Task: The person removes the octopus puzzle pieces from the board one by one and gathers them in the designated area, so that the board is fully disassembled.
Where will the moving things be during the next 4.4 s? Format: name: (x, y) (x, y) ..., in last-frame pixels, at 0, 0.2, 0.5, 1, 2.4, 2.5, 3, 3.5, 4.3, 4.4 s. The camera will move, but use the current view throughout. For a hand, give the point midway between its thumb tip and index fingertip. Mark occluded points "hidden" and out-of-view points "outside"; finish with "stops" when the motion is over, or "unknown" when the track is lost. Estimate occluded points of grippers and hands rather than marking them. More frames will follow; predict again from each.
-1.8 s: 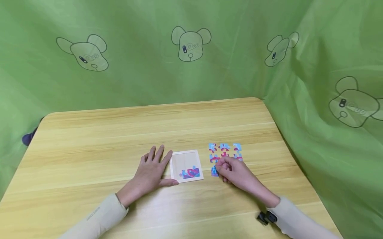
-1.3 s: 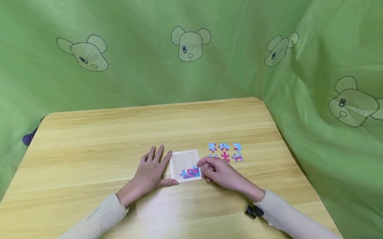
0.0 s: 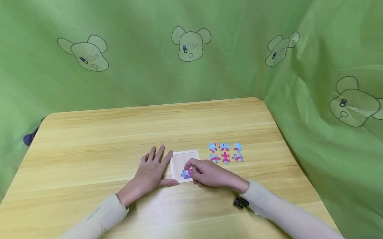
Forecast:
blue, purple and pink edge puzzle piece: (186, 174) (186, 174) (186, 174) (186, 174) (186, 174) (187, 174) (190, 175) (197, 174) (215, 175) (218, 175)
right hand: (197, 172) (197, 172) (198, 172) (198, 173) (198, 173) (199, 173) (201, 174) (206, 172) (226, 171) (228, 171)

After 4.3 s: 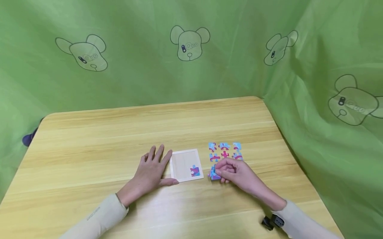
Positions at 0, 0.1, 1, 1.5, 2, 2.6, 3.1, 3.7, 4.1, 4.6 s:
blue, purple and pink edge puzzle piece: (215, 174) (217, 174) (228, 171) stops
right hand: (225, 170) (228, 170) (238, 166) (238, 166) (238, 167) (237, 170) (234, 168) (215, 169) (208, 169) (204, 169)

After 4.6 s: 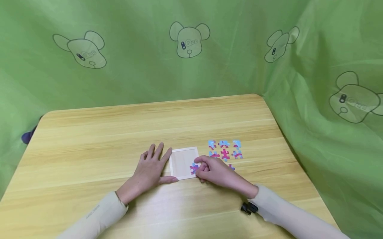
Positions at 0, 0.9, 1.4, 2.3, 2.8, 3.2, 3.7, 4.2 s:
magenta and blue corner puzzle piece: (194, 169) (193, 168) (193, 168) (219, 161) (228, 163) (240, 166) stops
right hand: (204, 167) (203, 168) (203, 166) (229, 158) (239, 160) (249, 163) stops

